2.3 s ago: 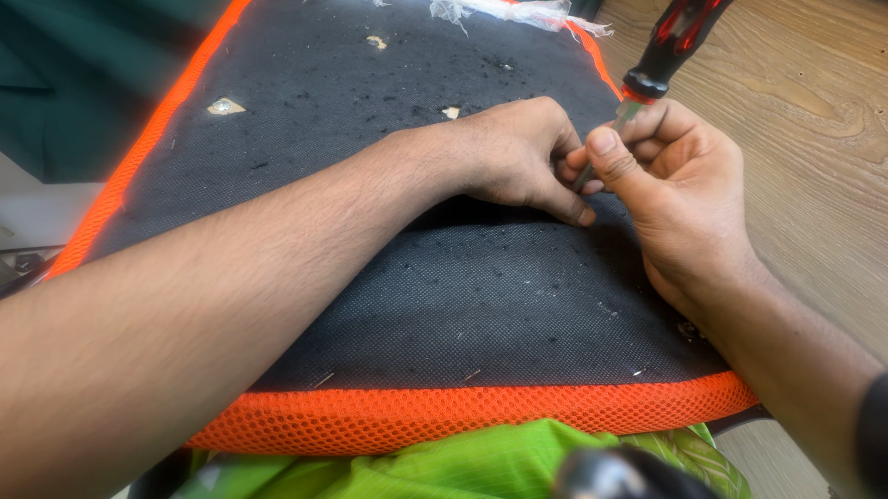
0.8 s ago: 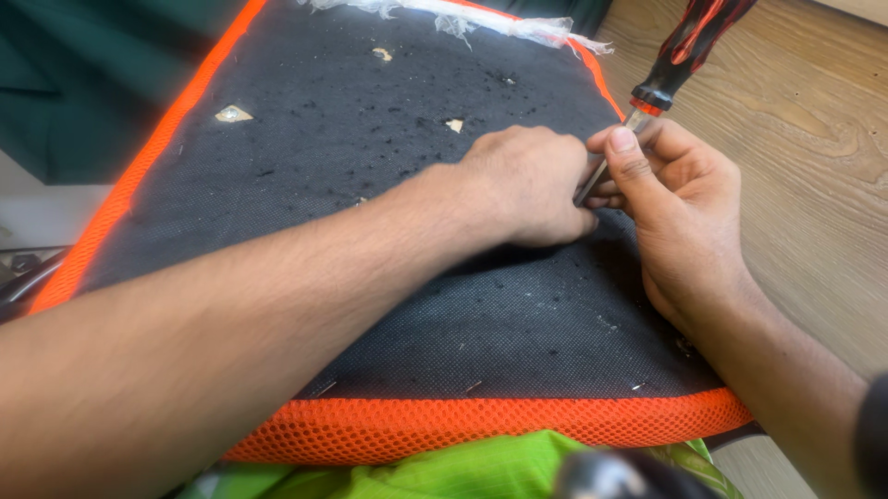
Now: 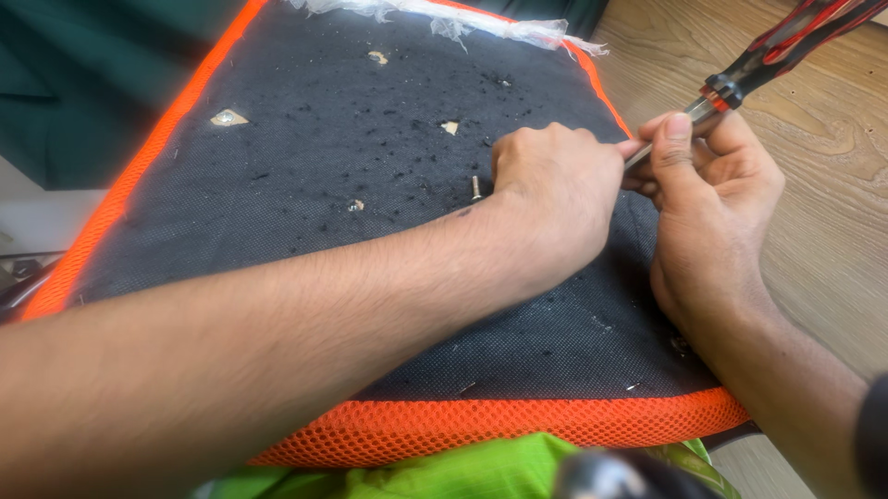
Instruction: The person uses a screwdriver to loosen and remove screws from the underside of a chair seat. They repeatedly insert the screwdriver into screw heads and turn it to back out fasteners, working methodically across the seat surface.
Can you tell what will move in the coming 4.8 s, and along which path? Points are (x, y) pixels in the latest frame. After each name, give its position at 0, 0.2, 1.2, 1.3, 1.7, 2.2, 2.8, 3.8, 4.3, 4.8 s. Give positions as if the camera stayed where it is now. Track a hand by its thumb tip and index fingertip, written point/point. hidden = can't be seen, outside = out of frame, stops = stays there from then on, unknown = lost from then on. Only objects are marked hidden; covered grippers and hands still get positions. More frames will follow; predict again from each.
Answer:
red and black screwdriver: (727, 87) (732, 86) (695, 96) (658, 99) (646, 104) (631, 110) (643, 98) (574, 111) (643, 96) (647, 101)
left hand: (582, 218)/(580, 183) (587, 218)/(600, 186) (590, 223)/(558, 199) (588, 222)/(559, 204) (592, 223)/(555, 208) (588, 214)/(555, 209) (583, 218)/(553, 194) (573, 215)/(543, 210) (578, 229)/(545, 214) (576, 221)/(549, 216)
right hand: (671, 114)/(652, 127) (678, 122)/(660, 136) (630, 134)/(619, 143) (607, 148)/(601, 152) (598, 152)/(595, 152) (586, 159)/(589, 152) (593, 158)/(587, 151) (565, 178)/(569, 168) (583, 167)/(591, 150) (590, 151)/(587, 146)

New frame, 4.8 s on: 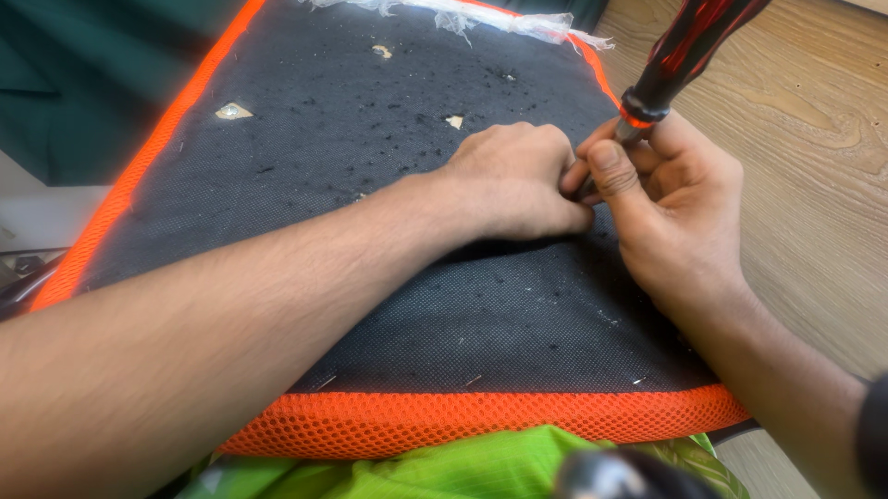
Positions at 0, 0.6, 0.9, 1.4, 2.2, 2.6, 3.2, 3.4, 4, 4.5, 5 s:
red and black screwdriver: (647, 101) (647, 99) (646, 108) (661, 96) (656, 82) (653, 97) (677, 99) (673, 100) (624, 112) (622, 109) (653, 120)
left hand: (577, 221)/(550, 216) (580, 228)/(547, 209) (580, 234)/(549, 218) (575, 223)/(557, 209) (595, 215)/(571, 205) (590, 235)/(568, 220) (586, 238)/(547, 225) (583, 240)/(547, 222) (582, 237)/(544, 226) (580, 224)/(548, 225) (571, 225)/(539, 224)
right hand: (590, 151)/(587, 146) (594, 153)/(598, 129) (593, 157)/(593, 127) (601, 145)/(597, 131) (600, 140)/(601, 133) (595, 151)/(603, 141) (611, 145)/(623, 141) (603, 151)/(616, 144) (581, 166)/(602, 165) (583, 167)/(588, 156) (596, 170)/(599, 155)

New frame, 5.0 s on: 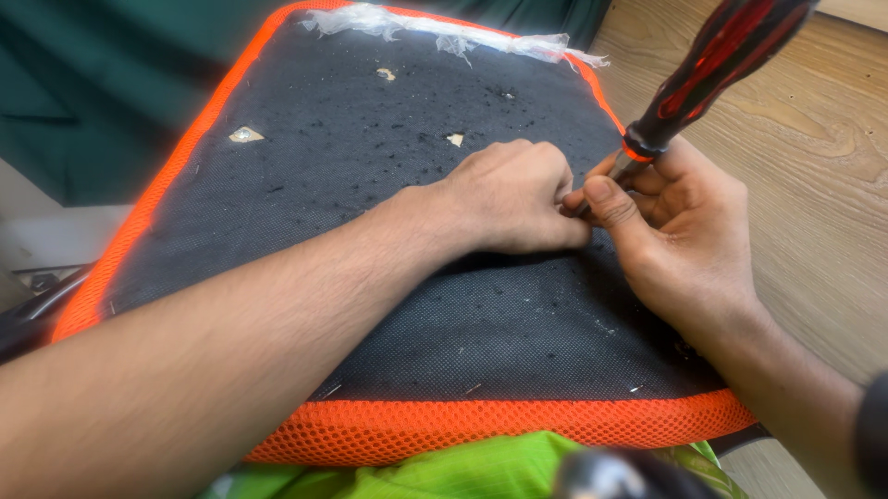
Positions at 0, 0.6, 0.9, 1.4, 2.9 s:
red and black screwdriver: (648, 136) (617, 135) (626, 130) (638, 141) (667, 99)
left hand: (570, 236)/(539, 236) (577, 228)/(549, 232) (582, 227)/(553, 226) (580, 228)/(584, 192) (588, 246)/(546, 227)
right hand: (593, 184)/(596, 169) (573, 188)/(591, 178) (577, 189)/(573, 181) (582, 177)/(594, 164) (613, 162)/(599, 161)

